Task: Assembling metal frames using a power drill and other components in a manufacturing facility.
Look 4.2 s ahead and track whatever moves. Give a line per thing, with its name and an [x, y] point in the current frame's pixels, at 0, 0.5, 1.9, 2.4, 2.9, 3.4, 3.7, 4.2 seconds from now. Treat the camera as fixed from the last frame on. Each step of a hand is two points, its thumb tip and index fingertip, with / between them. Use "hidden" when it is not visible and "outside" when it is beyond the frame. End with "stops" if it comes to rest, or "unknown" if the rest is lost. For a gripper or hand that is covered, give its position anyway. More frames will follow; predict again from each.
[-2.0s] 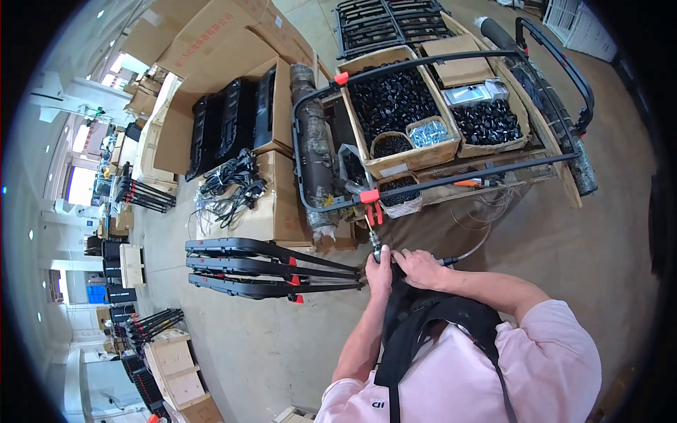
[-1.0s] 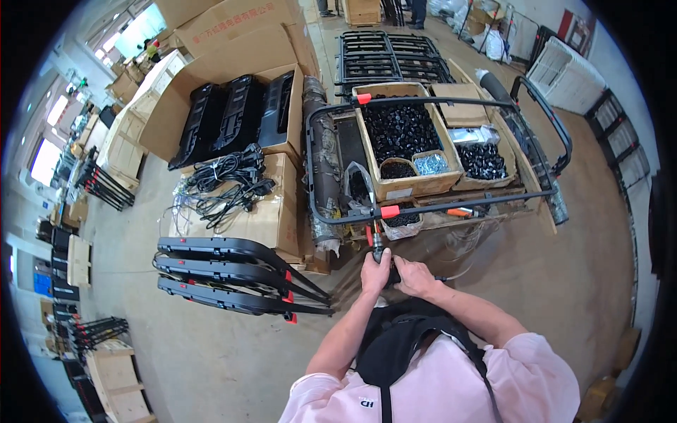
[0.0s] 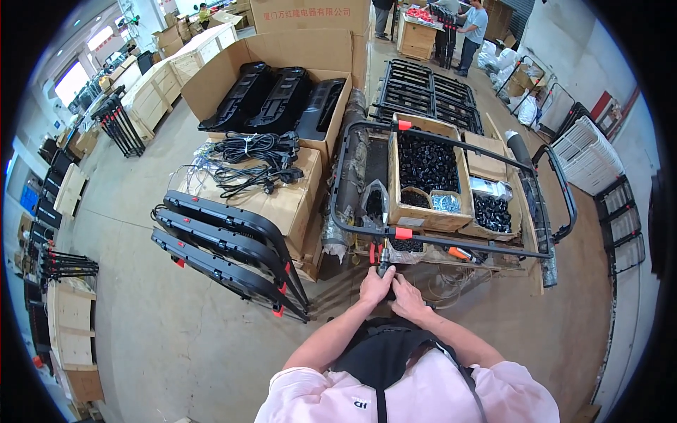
pneumatic power drill: [386, 275] [387, 282] [397, 273] [394, 279] [384, 290] [459, 297] [498, 274] [481, 270]
left hand: [393, 268]/[378, 272] [394, 274]/[381, 282] [407, 267]/[388, 269] [405, 273]/[390, 276] [392, 283]/[384, 291] [428, 286]/[422, 294] [474, 249]/[471, 256] [478, 222]/[478, 216]
right hand: [391, 303]/[392, 278] [392, 309]/[394, 288] [402, 301]/[407, 277] [402, 305]/[404, 283] [398, 313]/[398, 297] [467, 310]/[471, 298] [501, 285]/[507, 278] [496, 275]/[503, 269]

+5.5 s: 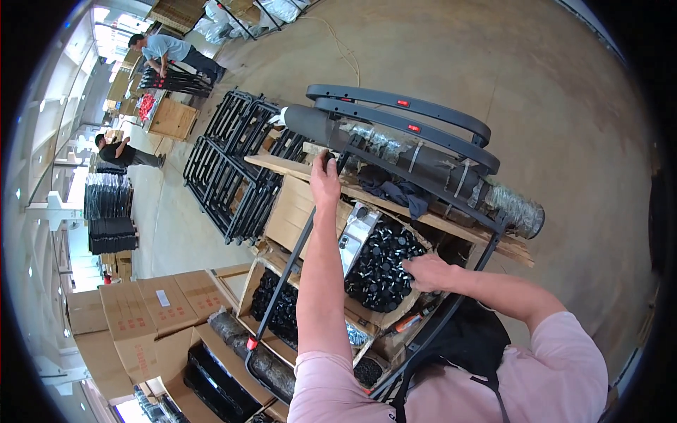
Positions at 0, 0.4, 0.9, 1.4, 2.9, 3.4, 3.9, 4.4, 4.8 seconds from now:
black round end cap: [329, 159] [343, 153] [335, 153] [341, 149] [338, 154] stops
black round end cap: hidden [454, 272] [501, 240] [503, 242] hidden hidden hidden hidden hidden
left hand: [334, 159]/[328, 151] [338, 160]/[340, 145] [339, 156]/[331, 141] [343, 152]/[343, 142] [350, 149]/[345, 141] [345, 151]/[339, 138] [292, 162]/[269, 165] [319, 153]/[291, 148] [332, 147]/[313, 150]
right hand: [416, 280]/[415, 272] [453, 282]/[444, 268] [497, 253]/[500, 235] [505, 253]/[503, 240] [500, 241]/[515, 232] stops

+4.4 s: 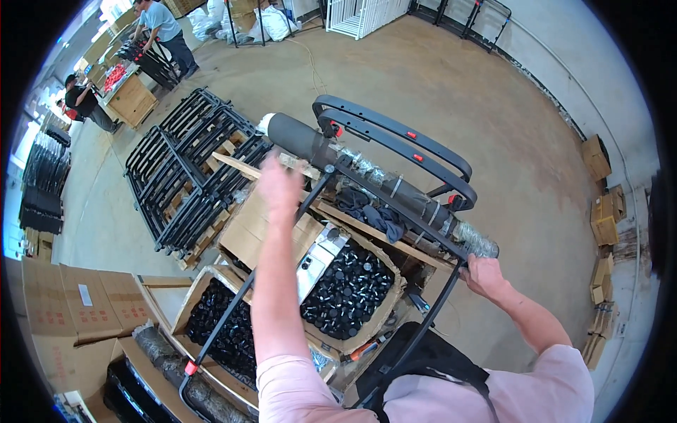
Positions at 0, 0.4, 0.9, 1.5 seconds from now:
left hand: [304, 166]/[276, 154] [315, 164]/[293, 163] [339, 167]/[332, 167] [336, 220]/[325, 219]

